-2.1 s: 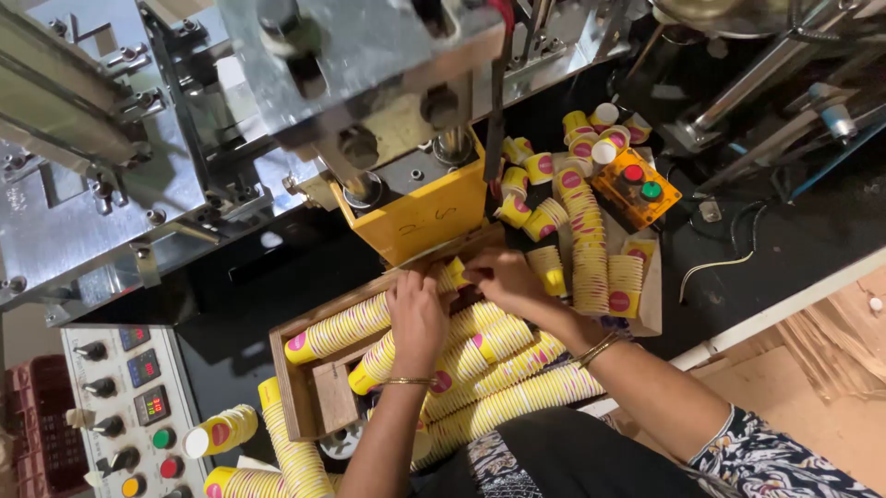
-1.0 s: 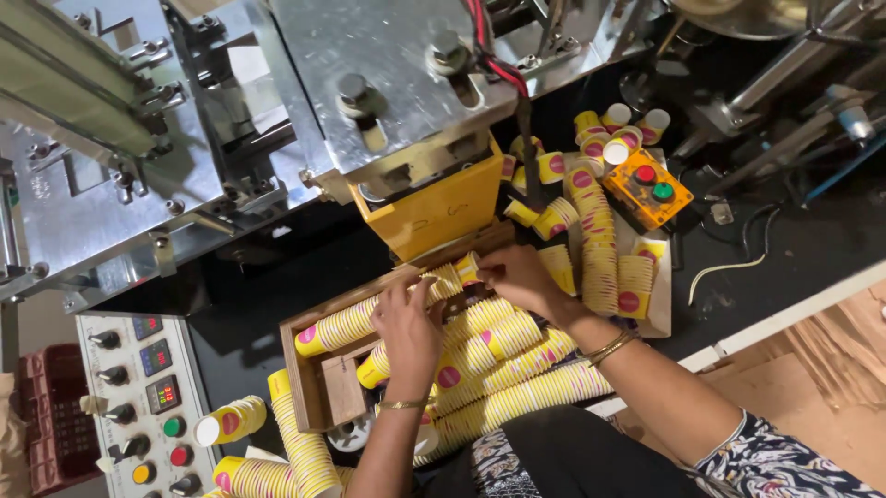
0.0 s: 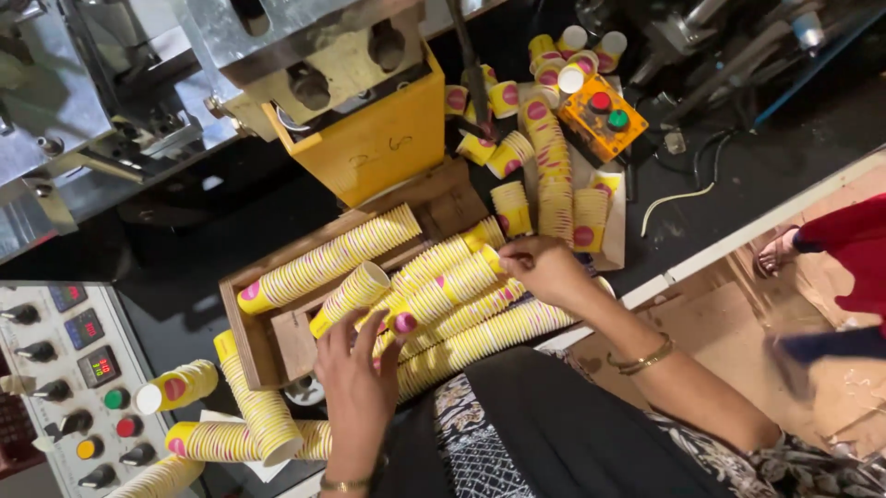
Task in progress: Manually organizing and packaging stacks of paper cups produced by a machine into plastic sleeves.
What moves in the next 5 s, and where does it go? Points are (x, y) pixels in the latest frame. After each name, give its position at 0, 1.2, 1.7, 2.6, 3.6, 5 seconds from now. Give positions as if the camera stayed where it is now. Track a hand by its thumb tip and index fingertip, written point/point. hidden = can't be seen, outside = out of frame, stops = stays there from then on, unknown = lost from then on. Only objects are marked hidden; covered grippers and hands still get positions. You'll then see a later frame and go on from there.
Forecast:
long yellow paper cup stack: (491, 336) (494, 352) (430, 272) (432, 241) stops
curved yellow and pink cup stack: (464, 318) (464, 318) (464, 318) (491, 353) (532, 403) (500, 345)
clear plastic sleeve with purple print: hidden hidden hidden (530, 284) (508, 310) (481, 251)
left hand: (400, 343)/(382, 310) (398, 420)/(394, 387) (353, 380)/(352, 336) (439, 388)/(459, 359) (545, 337)/(499, 259) (442, 262)/(426, 236)
right hand: (502, 262)/(502, 259) (616, 313)/(616, 306) (573, 250)/(583, 220) (593, 293)/(590, 285) (540, 278)/(551, 235) (589, 298)/(603, 266)

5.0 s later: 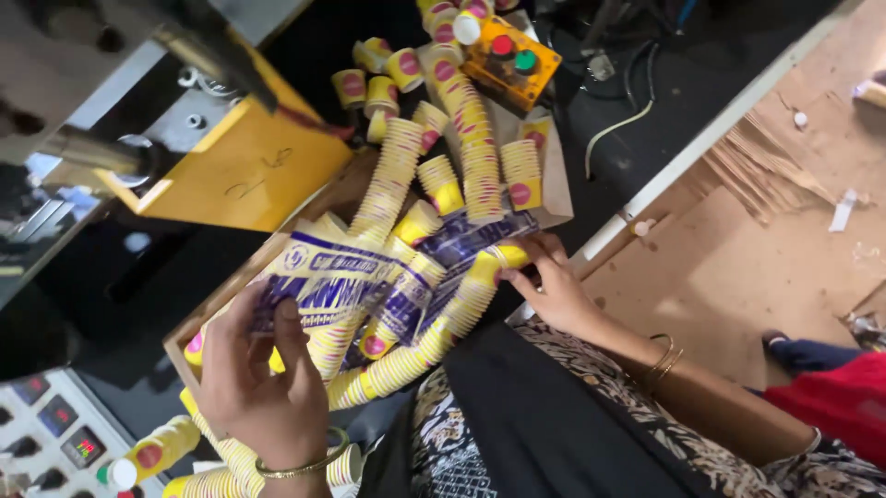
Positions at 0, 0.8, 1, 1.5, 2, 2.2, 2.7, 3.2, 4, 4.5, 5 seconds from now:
curved yellow and pink cup stack: (436, 339) (391, 418) stops
clear plastic sleeve with purple print: (339, 277) outside (302, 394) (360, 340) (362, 371) (351, 389) (369, 359) (336, 403) (355, 429) (385, 412) (446, 277)
left hand: (288, 304)/(257, 287) outside outside (252, 370)/(246, 376) (337, 415)/(307, 448) (353, 435)/(310, 467) (296, 436)/(277, 421) (269, 470)/(242, 470) (296, 478)/(266, 474) (269, 476)/(250, 459) (197, 444)/(162, 423)
right hand: (509, 273)/(513, 239) (410, 267)/(400, 261) (445, 233)/(428, 222) (487, 281)/(461, 242) (401, 349)/(387, 326) (351, 384)/(339, 362) (362, 327)/(364, 323) (328, 383)/(328, 371) (320, 407)/(304, 401) (405, 359)/(393, 359) (513, 140)/(486, 132)

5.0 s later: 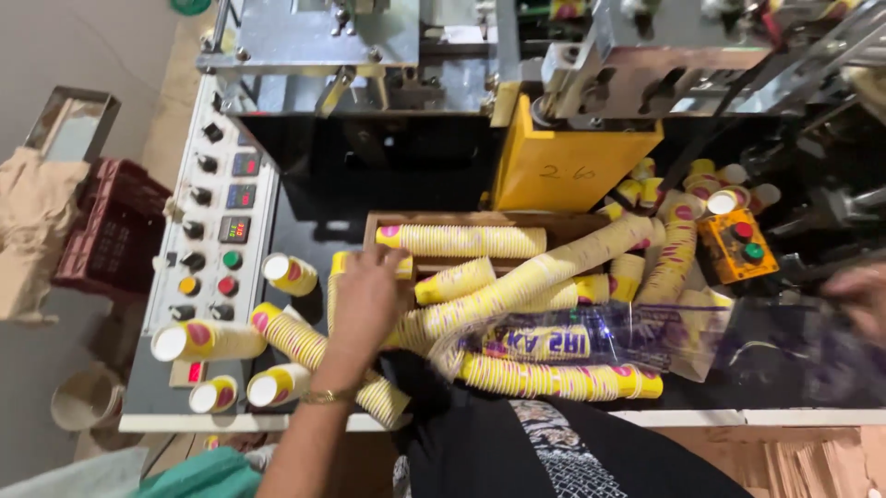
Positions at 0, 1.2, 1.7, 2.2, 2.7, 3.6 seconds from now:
yellow paper cup stack: (461, 241) (460, 283) (623, 351) (661, 391) (660, 391) (636, 349)
clear plastic sleeve with purple print: (623, 339) hidden (742, 324) (827, 372) (773, 358) hidden
left hand: (410, 285)/(408, 253) (429, 203)/(438, 172) (716, 233)/(724, 193) (797, 294)/(796, 227) (768, 293)/(768, 224) (680, 277)/(655, 196)

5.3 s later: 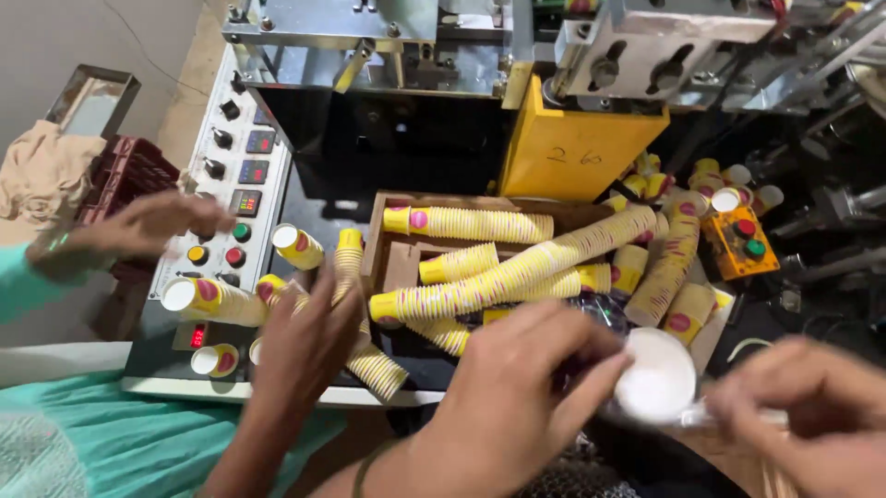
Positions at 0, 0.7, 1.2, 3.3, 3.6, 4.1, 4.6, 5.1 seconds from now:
yellow paper cup stack: (651, 373) (745, 412) (782, 438) (600, 328) (664, 355) (558, 299) (716, 319) outside
clear plastic sleeve with purple print: (651, 373) (755, 406) (792, 431) (600, 328) (664, 355) (558, 299) (716, 319) outside
left hand: (635, 400)/(618, 384) (822, 312)/outside (869, 318)/outside (567, 293)/(561, 283) (587, 276)/(584, 272) (559, 298)/(528, 222) unknown
right hand: (795, 403)/(812, 396) outside outside (639, 334)/(657, 320) (715, 341)/(722, 335) (637, 370)/(675, 289) (856, 395)/(819, 293) outside

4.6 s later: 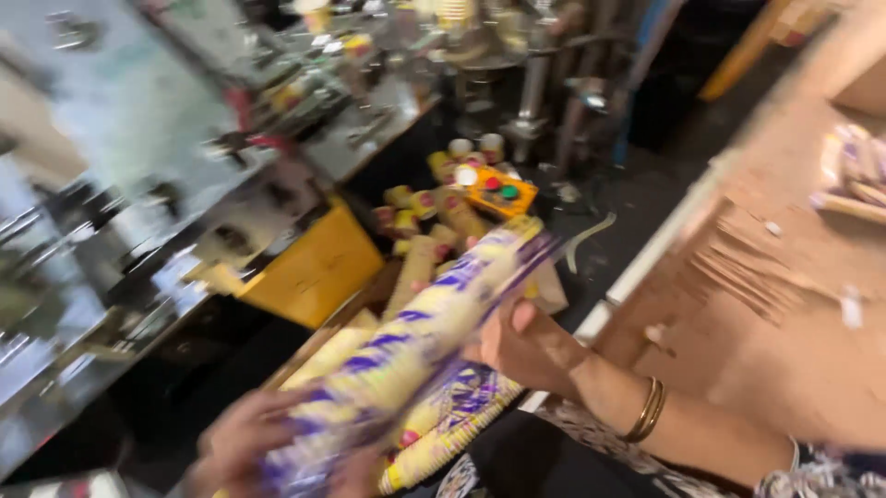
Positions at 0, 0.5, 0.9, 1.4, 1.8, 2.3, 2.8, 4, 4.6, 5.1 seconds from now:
yellow paper cup stack: (408, 346) (681, 369) (776, 229) hidden hidden hidden hidden hidden hidden hidden
long yellow paper cup stack: (413, 277) (413, 277) (413, 277) (413, 277) (277, 393) (319, 394) (360, 396) (306, 438) (288, 442) (299, 441)
clear plastic sleeve with purple print: (408, 346) (681, 369) (776, 229) hidden hidden hidden hidden hidden hidden hidden
short yellow paper cup stack: hidden hidden hidden hidden hidden hidden hidden (423, 287) (343, 310) (343, 322)
right hand: (515, 317)/(462, 242) (671, 363)/(668, 363) (738, 249)/(760, 246) (433, 308)/(431, 280) (385, 280)/(366, 251) (423, 271)/(410, 246) (425, 284)/(419, 265) (426, 318)/(406, 289) (360, 324)/(338, 288) (369, 313)/(344, 300)

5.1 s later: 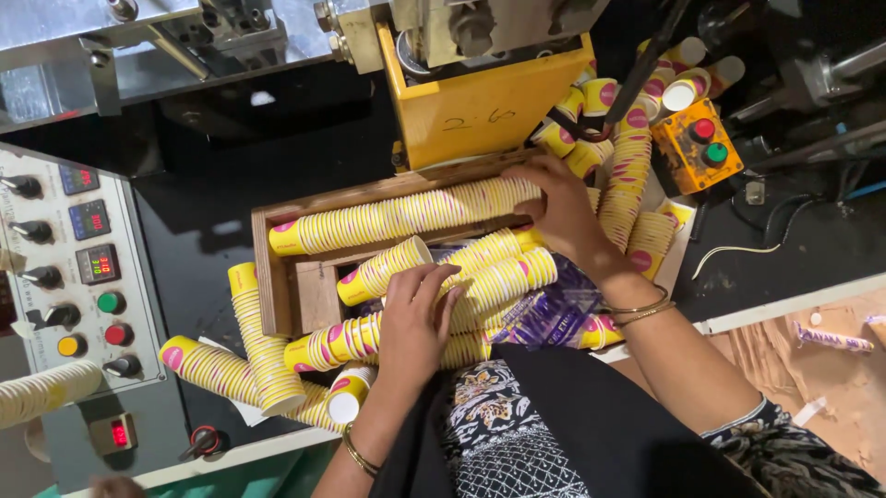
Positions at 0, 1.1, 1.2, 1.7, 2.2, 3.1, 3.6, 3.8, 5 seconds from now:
long yellow paper cup stack: (415, 315) (448, 298) stops
short yellow paper cup stack: (491, 198) (591, 226) (607, 243) hidden hidden hidden hidden hidden hidden
bundle of purple printed plastic sleeves: (554, 311) (554, 311) (554, 311) (554, 311) (554, 311) (554, 311) (554, 311) (554, 311) (599, 287)
left hand: (460, 292)/(452, 269) (460, 222)/(449, 184) (445, 240)/(433, 202) (453, 230)/(443, 199) (471, 208)/(463, 179) (491, 289)/(495, 271) unknown
right hand: (524, 209)/(511, 176) (586, 249)/(592, 202) (585, 267)/(588, 223) (526, 213)/(531, 198) (532, 181)/(533, 178) (638, 258)/(664, 233) unknown

